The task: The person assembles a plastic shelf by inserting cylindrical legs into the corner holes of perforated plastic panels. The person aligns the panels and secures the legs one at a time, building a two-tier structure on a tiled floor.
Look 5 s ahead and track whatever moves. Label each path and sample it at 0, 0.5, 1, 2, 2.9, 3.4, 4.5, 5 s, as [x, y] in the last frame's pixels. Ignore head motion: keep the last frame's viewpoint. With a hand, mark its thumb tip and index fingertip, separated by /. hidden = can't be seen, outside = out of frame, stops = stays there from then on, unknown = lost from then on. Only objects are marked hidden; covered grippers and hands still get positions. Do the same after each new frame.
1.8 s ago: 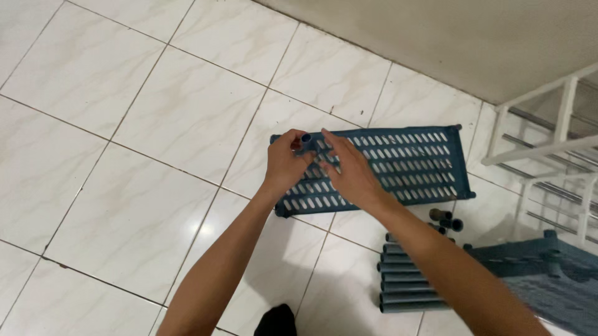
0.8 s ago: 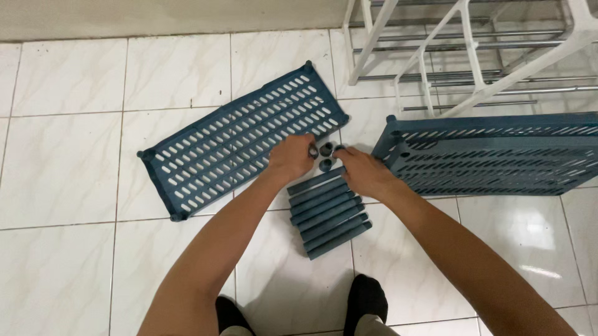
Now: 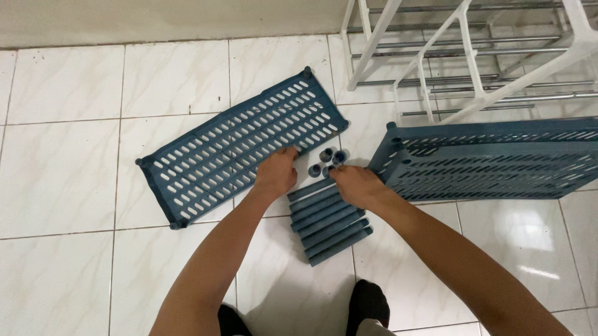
blue perforated shelf panel: [243, 147] [243, 150] [240, 146] [231, 161] [222, 171] [256, 119] [239, 96] [239, 94]
left hand: [292, 171]/[294, 157] [264, 183]/[268, 166] [242, 153]/[247, 140] [203, 141]/[204, 133] [210, 157]/[188, 134] [238, 179]/[248, 153] [220, 139]/[229, 123] [229, 148]/[233, 136]
right hand: [343, 185]/[337, 180] [336, 184]/[329, 180] [327, 170]/[314, 152] [294, 177]/[313, 154] [279, 170]/[275, 168] [299, 132]/[294, 130] [306, 137]/[305, 124] [306, 132]/[306, 121]

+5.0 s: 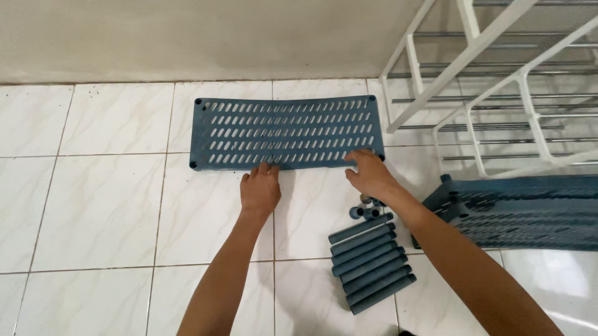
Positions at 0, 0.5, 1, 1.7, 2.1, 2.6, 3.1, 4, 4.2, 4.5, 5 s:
blue perforated shelf panel: [528, 224] [528, 224] [537, 220] [510, 221] [504, 228] [379, 228] [262, 200] [240, 208] [242, 207] [245, 214] [253, 203]
left hand: [269, 183]/[273, 171] [374, 196]/[378, 177] [468, 220]/[476, 206] [463, 219]/[487, 205] [480, 240]/[480, 223] [396, 246]/[393, 217] [235, 233]/[230, 219] [246, 252]/[245, 236] [259, 248]/[258, 237] [262, 254]/[263, 240] [275, 240]/[276, 231]
right hand: [348, 171]/[347, 160] [414, 177]/[409, 162] [515, 217]/[503, 197] [545, 217]/[546, 196] [567, 248]/[556, 223] [407, 237]/[402, 211] [321, 213]/[328, 192] [282, 243]/[281, 237] [286, 244]/[284, 240] [310, 250]/[302, 243] [343, 246]/[349, 224]

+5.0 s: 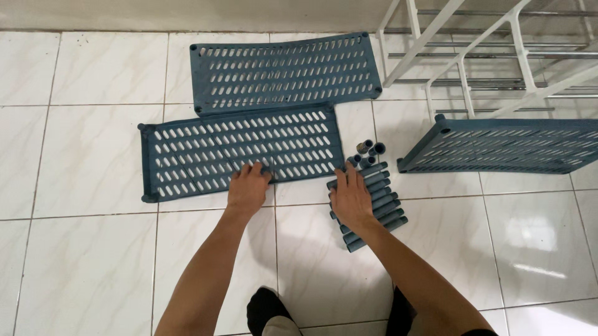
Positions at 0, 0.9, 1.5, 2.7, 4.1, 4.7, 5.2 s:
short blue plastic leg: [354, 161] [354, 161] [361, 138] [347, 153] [342, 150] hidden hidden
left hand: [266, 187]/[267, 179] [290, 181]/[287, 161] [311, 173]/[318, 150] [297, 178]/[308, 153] [304, 170]/[307, 149] [303, 160]/[304, 141] [300, 162]/[297, 138]
right hand: [332, 191]/[339, 170] [354, 174]/[355, 160] [365, 154]/[362, 144] [343, 161]/[344, 151] [347, 160]/[341, 154] [341, 158]/[334, 150] [344, 157]/[345, 149]

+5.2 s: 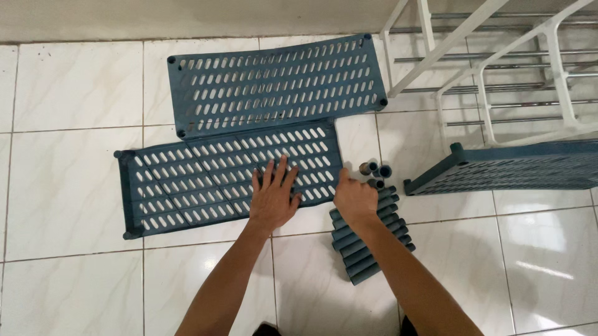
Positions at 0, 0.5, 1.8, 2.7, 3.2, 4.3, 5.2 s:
blue perforated shelf panel: [232, 178] [232, 178] [230, 183] [231, 189] stops
short stained blue plastic leg: [368, 168] [368, 168] [368, 168] [353, 149] [345, 138] [328, 118] hidden
left hand: [298, 196]/[294, 169] [299, 194]/[296, 167] [301, 198]/[295, 169] [300, 176]/[295, 156] stops
right hand: [346, 188]/[347, 178] [335, 200]/[338, 189] [338, 188]/[341, 186] [361, 170]/[353, 158] [346, 148]/[338, 133] [340, 132]/[327, 121] [326, 122]/[331, 112]

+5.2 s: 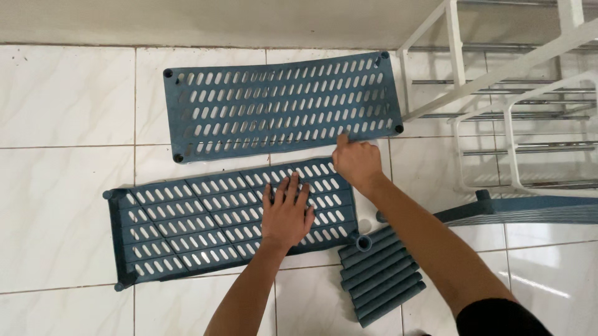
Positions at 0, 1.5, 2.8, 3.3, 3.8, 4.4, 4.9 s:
short blue plastic leg: hidden hidden [410, 233] [422, 238] [371, 246] [246, 247] [174, 289]
left hand: [311, 207]/[305, 185] [312, 214]/[307, 190] [338, 246]/[343, 227] [363, 240]/[367, 223] [365, 261]/[368, 237] [253, 249]/[242, 238] [178, 292]/[164, 284]
right hand: [340, 149]/[346, 137] [331, 159]/[342, 151] [409, 238]/[421, 212] [420, 241]/[431, 224] [370, 247]/[378, 228] [274, 259]/[268, 246] [263, 273]/[257, 260]

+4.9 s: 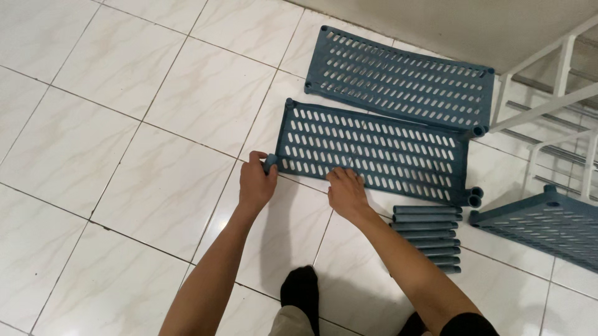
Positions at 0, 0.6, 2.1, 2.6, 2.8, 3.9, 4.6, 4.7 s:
short blue plastic leg: [271, 163] hidden hidden hidden hidden hidden [275, 176] [275, 176]
left hand: [273, 167]/[264, 159] [274, 173]/[272, 166] [280, 176]/[275, 163] [276, 160]/[272, 161] [275, 160]/[272, 160] [278, 159]/[278, 161] [345, 171]/[349, 160] [370, 171]/[376, 161]
right hand: [331, 190]/[329, 179] [311, 184]/[302, 163] [302, 181]/[298, 160] [303, 179]/[300, 159] [303, 178]/[298, 159] [303, 184]/[302, 160] [474, 177]/[464, 168] [493, 179]/[481, 173]

